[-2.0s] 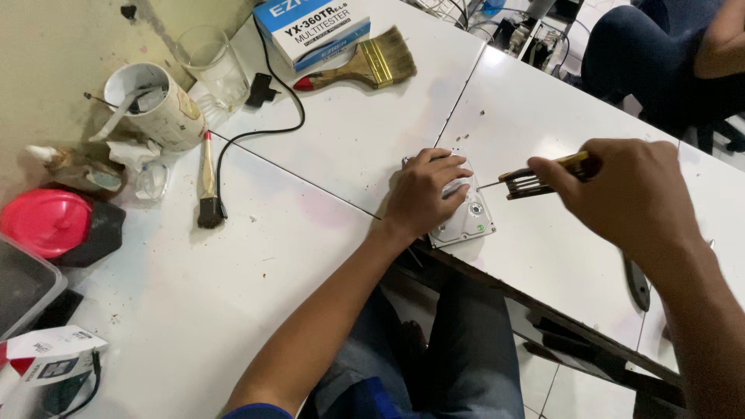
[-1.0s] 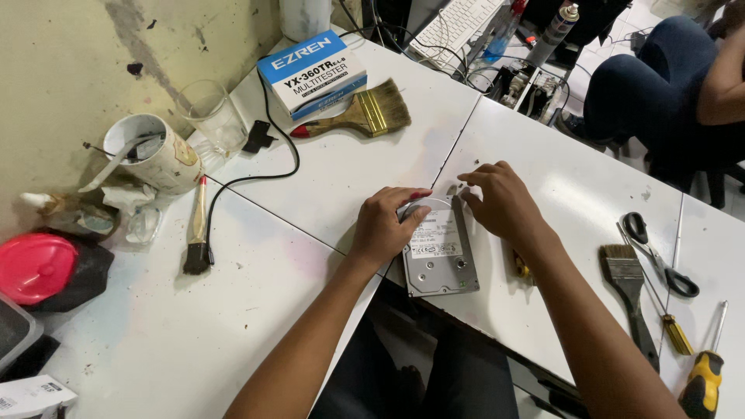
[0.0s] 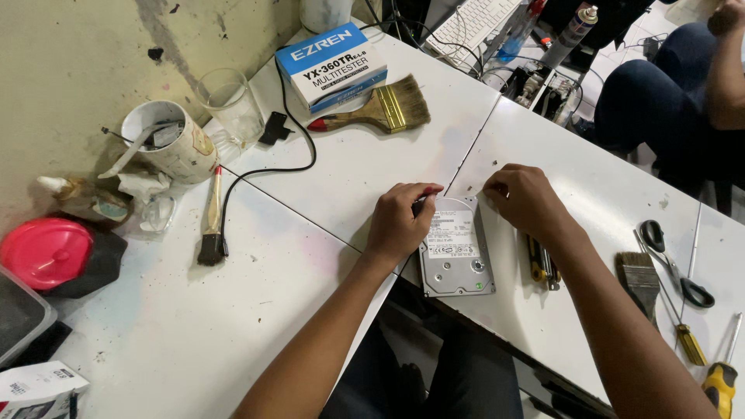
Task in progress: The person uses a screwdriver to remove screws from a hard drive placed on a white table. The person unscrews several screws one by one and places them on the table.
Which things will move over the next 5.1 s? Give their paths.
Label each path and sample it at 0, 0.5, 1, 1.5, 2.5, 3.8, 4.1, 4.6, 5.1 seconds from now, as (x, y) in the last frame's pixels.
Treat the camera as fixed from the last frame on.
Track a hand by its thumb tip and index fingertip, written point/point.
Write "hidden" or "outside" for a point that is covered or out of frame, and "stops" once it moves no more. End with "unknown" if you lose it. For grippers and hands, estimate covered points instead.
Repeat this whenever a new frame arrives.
right hand: (490, 192)/(486, 187) (494, 193)/(493, 189) (497, 196)/(495, 189) (504, 202)/(499, 192) (469, 198)/(465, 197) (470, 201)/(464, 198) (473, 204)/(462, 201) (489, 214)/(460, 201) (508, 212)/(483, 194)

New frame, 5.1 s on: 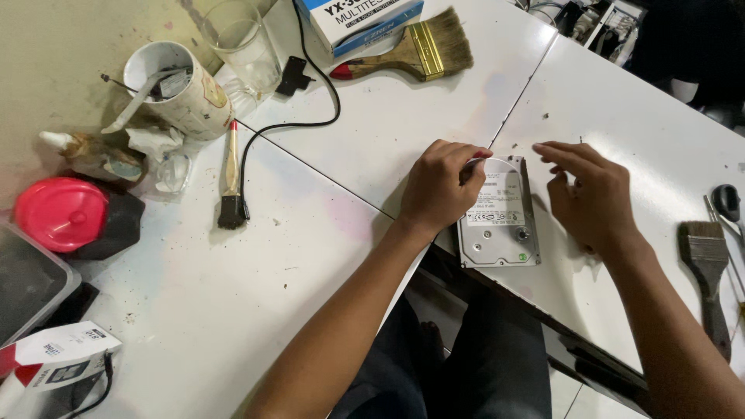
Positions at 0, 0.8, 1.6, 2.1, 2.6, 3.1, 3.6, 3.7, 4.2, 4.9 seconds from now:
black and yellow folding screwdriver set: (612, 239) (612, 239) hidden hidden hidden hidden (596, 199) (604, 198) (643, 193) (630, 164)
small metal screw: (510, 158) (510, 158) (517, 163) (520, 166) stops
left hand: (478, 165)/(488, 155) (525, 211)/(513, 144) (526, 219)/(515, 158) (524, 218)/(516, 155) (525, 218)/(516, 157) (528, 219)/(515, 156) (525, 222)/(515, 155) (525, 224)/(511, 164) (524, 220)/(507, 165) (524, 222)/(513, 167)
right hand: (561, 172)/(534, 151) (582, 211)/(609, 180) (526, 169)/(519, 163) (528, 182)/(517, 171) (549, 196)/(520, 169) (550, 199)/(521, 166) (578, 210)/(597, 174) (592, 209)/(606, 166) (636, 210)/(639, 178) (621, 177)/(633, 145)

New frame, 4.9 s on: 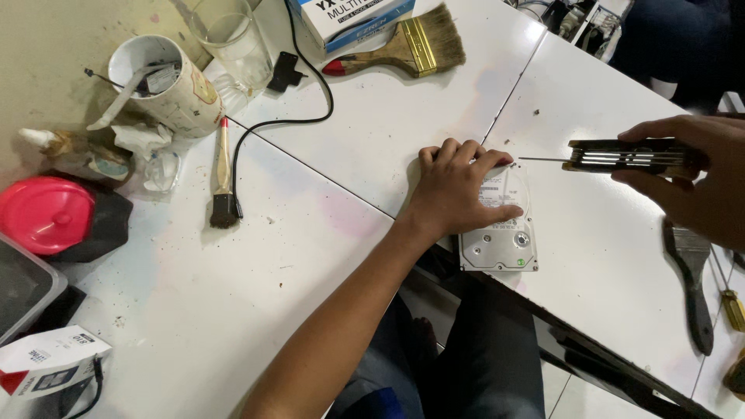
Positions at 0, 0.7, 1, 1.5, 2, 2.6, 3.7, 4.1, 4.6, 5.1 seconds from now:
black and yellow folding screwdriver set: (629, 157) (618, 158) (567, 139) (577, 124) (573, 114) (580, 121) (580, 129) (589, 122) (566, 125) (591, 125)
right hand: (611, 171)/(623, 140) (599, 173)/(609, 140) (564, 100)/(611, 122) (564, 110)/(586, 81) (564, 96)/(620, 98) (593, 83)/(580, 92) (582, 134)/(568, 121) (609, 135)/(588, 100) (554, 92)/(571, 89) (630, 139)/(604, 98)

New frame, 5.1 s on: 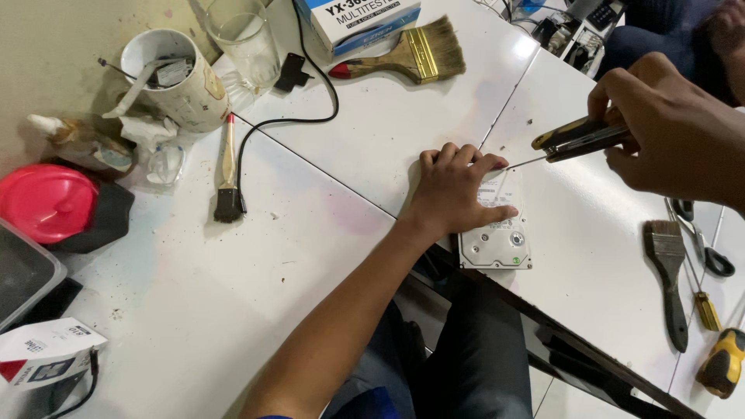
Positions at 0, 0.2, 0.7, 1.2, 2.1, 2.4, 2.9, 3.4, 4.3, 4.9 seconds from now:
black and yellow folding screwdriver set: (582, 136) (584, 126) (580, 134) (568, 133) (568, 135) (584, 140) (572, 136) (570, 151) (559, 130) (574, 129)
right hand: (617, 150)/(595, 112) (590, 143)/(592, 108) (579, 119)/(608, 95) (575, 125)/(573, 111) (564, 97)/(584, 71) (610, 162)/(596, 121) (564, 149)/(562, 109) (599, 170)/(563, 135) (560, 101)/(601, 80) (578, 124)/(586, 96)

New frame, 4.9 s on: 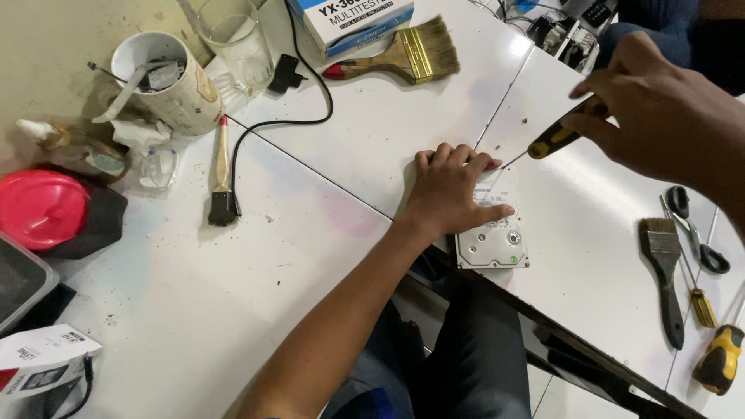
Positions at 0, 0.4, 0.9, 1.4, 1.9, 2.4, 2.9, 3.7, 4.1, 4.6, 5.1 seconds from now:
black and yellow folding screwdriver set: (568, 128) (565, 142) (557, 125) (556, 116) (562, 131) (568, 126) (574, 134) (613, 254) (597, 253) (613, 181) (604, 160)
right hand: (573, 123)/(580, 95) (564, 158)/(553, 134) (539, 146)/(589, 115) (536, 120)/(577, 73) (544, 100)/(578, 86) (560, 150)/(572, 109) (574, 114)/(598, 91) (525, 271)/(554, 225) (579, 264)/(599, 230) (608, 188)/(600, 173) (605, 167)/(598, 147)

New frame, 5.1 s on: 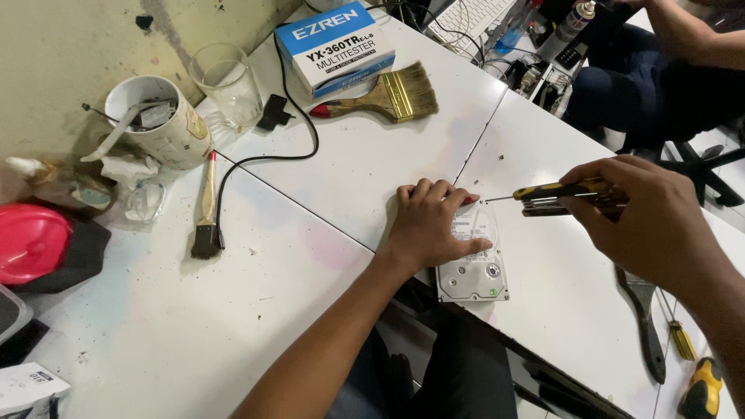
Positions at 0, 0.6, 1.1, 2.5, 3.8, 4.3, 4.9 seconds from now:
black and yellow folding screwdriver set: (568, 198) (548, 191) (545, 172) (532, 173) (550, 177) (527, 181) (541, 173)
right hand: (572, 203)/(564, 185) (546, 188)/(548, 175) (530, 193)/(563, 163) (516, 155)/(531, 118) (560, 208)/(543, 164) (508, 177)/(512, 160) (538, 198)/(552, 167)

